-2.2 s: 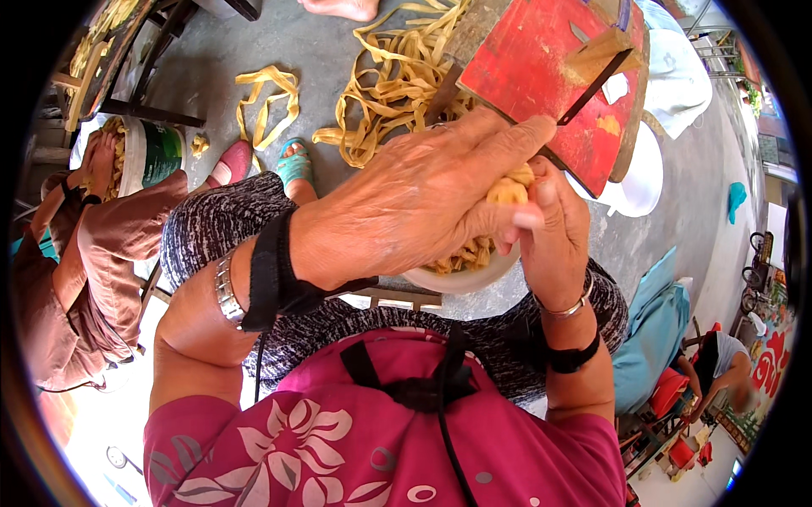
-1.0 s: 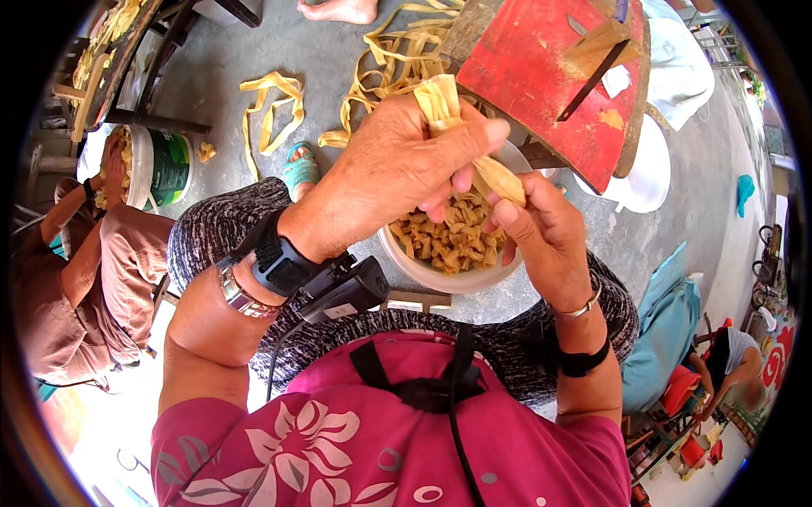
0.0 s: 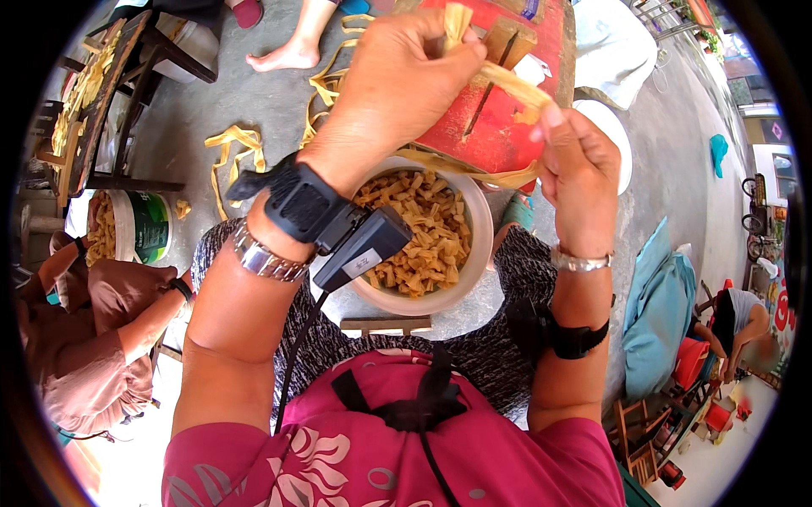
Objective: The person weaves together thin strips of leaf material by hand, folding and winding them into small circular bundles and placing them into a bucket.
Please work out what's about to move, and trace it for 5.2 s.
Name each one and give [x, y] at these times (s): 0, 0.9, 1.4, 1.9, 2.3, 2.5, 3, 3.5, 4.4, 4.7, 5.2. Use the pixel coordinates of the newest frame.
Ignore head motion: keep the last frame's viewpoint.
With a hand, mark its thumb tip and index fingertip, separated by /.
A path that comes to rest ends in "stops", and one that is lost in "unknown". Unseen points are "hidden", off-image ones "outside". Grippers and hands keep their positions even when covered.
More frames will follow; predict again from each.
long flat yellow strip: [514, 86] [424, 237] [421, 266] [326, 161] [382, 245] [441, 250] [344, 189] [415, 254] [434, 194] [447, 194] [495, 130]
left hand: [478, 54]/[476, 61] [397, 162]/[436, 189] [397, 217]/[387, 249] [381, 226]/[380, 208] [391, 233]/[408, 200] [428, 270]/[445, 226] [412, 226]/[457, 212] [359, 178]/[406, 248] [440, 167]/[442, 176] [459, 174]/[456, 173] [465, 87]/[465, 94]
right hand: [551, 109]/[538, 144] [435, 331]/[430, 328] [484, 245]/[451, 244] [428, 183]/[409, 203] [432, 228]/[424, 215] [484, 234]/[456, 217] [479, 214]/[473, 168] [539, 225]/[496, 226] [476, 209]/[469, 233] [454, 209]/[449, 199] [547, 167]/[537, 195]

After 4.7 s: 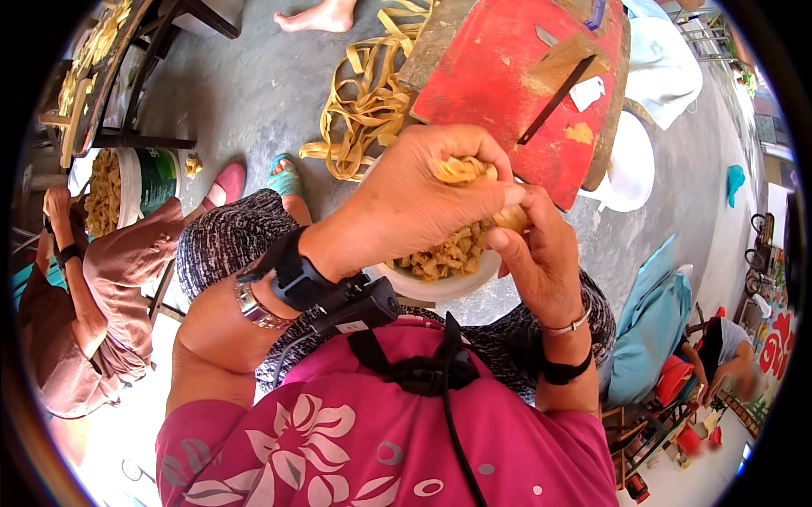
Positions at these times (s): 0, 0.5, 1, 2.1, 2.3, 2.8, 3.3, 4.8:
long flat yellow strip: [495, 203] [557, 151] [578, 162] [472, 208] [385, 159] [499, 258] [452, 223] [457, 169]
left hand: [514, 188]/[508, 185] [540, 103]/[537, 110] [515, 97]/[507, 104] [460, 256]/[450, 236] [443, 253]/[443, 230] [484, 265]/[527, 211] [470, 223]/[512, 204] [511, 179]/[499, 186]
right hand: [499, 218]/[492, 205] [597, 196]/[579, 217] [591, 188]/[575, 204] [490, 192]/[465, 210] [467, 211]/[454, 238] [529, 241]/[489, 206] [518, 224]/[516, 164] [488, 218]/[489, 214]

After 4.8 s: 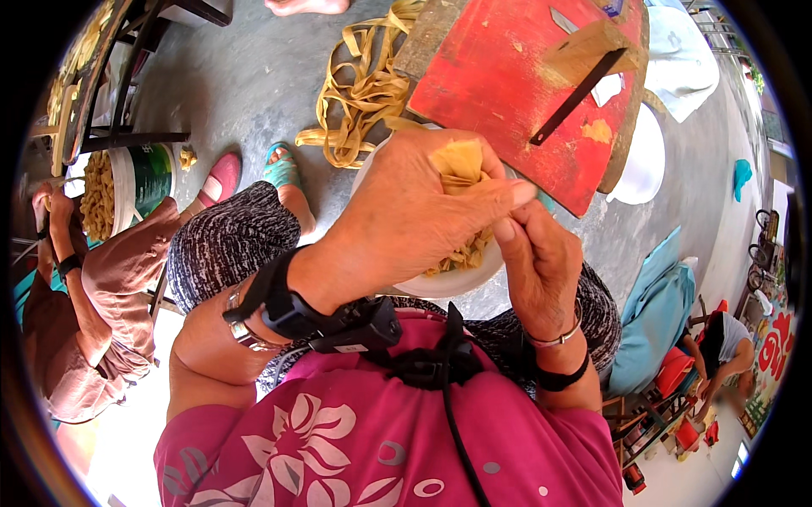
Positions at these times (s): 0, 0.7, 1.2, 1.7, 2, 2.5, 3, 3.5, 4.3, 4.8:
long flat yellow strip: [462, 171] [579, 110] [505, 272] [517, 277] [491, 199] [469, 293] [455, 238] [439, 255] [451, 194] [468, 213]
left hand: [523, 188]/[509, 194] [553, 61]/[546, 68] [515, 199]/[463, 245] [484, 275]/[482, 276] [444, 278]/[461, 261] [491, 302]/[534, 219] [511, 289]/[450, 143] [389, 147]/[450, 217] [439, 88]/[487, 170] [491, 185]/[480, 199]
right hand: [495, 225]/[496, 219] [610, 144]/[604, 162] [476, 352]/[486, 329] [564, 261]/[528, 255] [520, 223]/[495, 255] [488, 317]/[464, 243] [442, 261]/[459, 193] [494, 257]/[499, 239] [490, 254]/[481, 238] [483, 246]/[483, 225]

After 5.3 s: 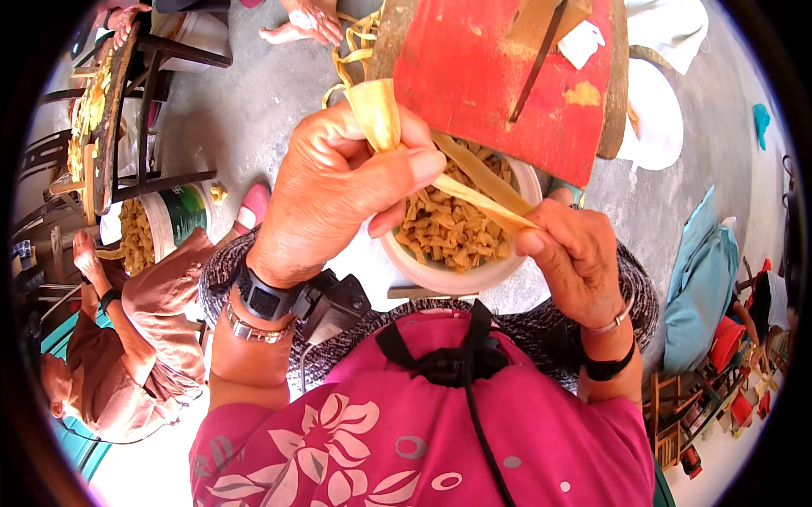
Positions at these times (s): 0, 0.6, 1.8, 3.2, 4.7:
long flat yellow strip: [469, 196] [552, 95] [468, 247] [453, 277] [416, 224]
left hand: [426, 151]/[422, 150] [489, 38]/[488, 48] [464, 295]/[439, 292] [475, 283]/[488, 168] [427, 215]/[427, 221]
right hand: [521, 236]/[531, 241] [579, 115]/[583, 135] [504, 214]/[480, 230] [467, 266]/[465, 226] [452, 261]/[449, 241]

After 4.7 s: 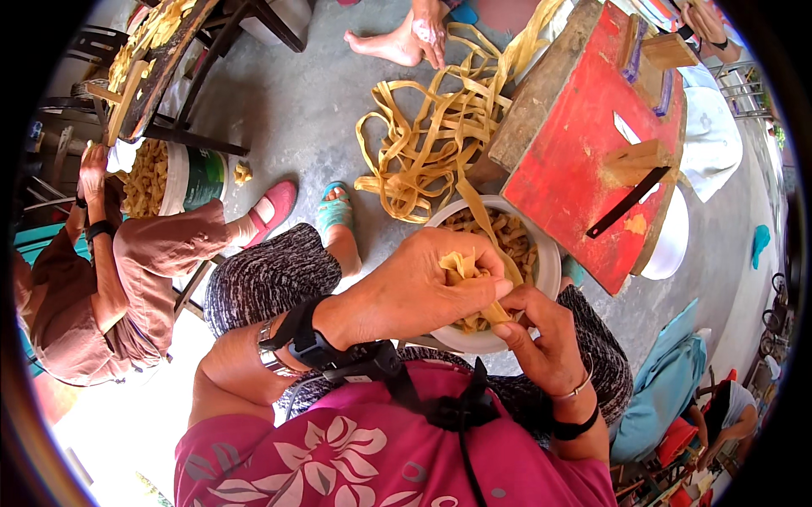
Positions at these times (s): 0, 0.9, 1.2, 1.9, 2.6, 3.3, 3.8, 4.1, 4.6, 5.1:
long flat yellow strip: [482, 289] [515, 291] [608, 242] [609, 220] [609, 239] [637, 389] [490, 372] [504, 405] [535, 397] [626, 358]
small knotted yellow bundle: hidden hidden hidden hidden [584, 148] [504, 319] hidden hidden hidden hidden
left hand: [507, 288]/[500, 291] [498, 263]/[498, 262] [596, 214]/[592, 219] [606, 182]/[591, 177] [597, 158]/[578, 153] [514, 317]/[505, 317] [487, 319]/[521, 326] [489, 367]/[473, 392] [535, 418]/[537, 419] [664, 354]/[688, 315]
right hand: [497, 327]/[498, 309] [550, 326]/[551, 329] [643, 278]/[624, 295] [622, 244]/[617, 262] [621, 247]/[616, 262] unknown

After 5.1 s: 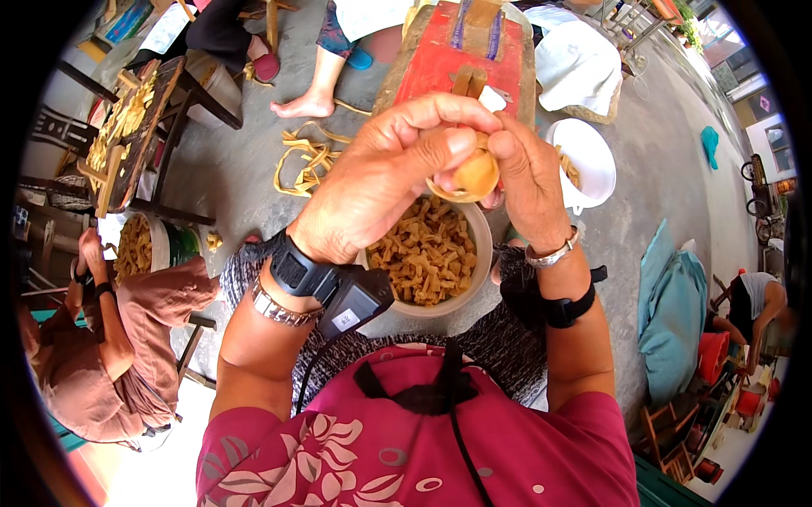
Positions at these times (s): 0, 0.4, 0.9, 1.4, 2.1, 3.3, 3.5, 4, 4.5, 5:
long flat yellow strip: [469, 175] [455, 152] [436, 181] [447, 165] [456, 158] [430, 216] [422, 268] [361, 189] [427, 218] [473, 208]
left hand: [470, 140]/[494, 121] [478, 153]/[478, 110] [422, 119]/[476, 151] [427, 131]/[451, 151] [429, 127]/[436, 129] [426, 169]/[448, 202] [424, 178]/[434, 204] [439, 222]/[427, 204] [427, 190]/[427, 182] [456, 216]/[459, 184]
right hand: [500, 134]/[467, 145] [485, 127]/[459, 146] [514, 148]/[484, 149] [472, 186]/[469, 187] [489, 173]/[499, 192] [413, 262]/[418, 254] [426, 267]/[422, 264] [449, 184]/[444, 205] [451, 197]/[445, 195] [485, 184]/[474, 189]

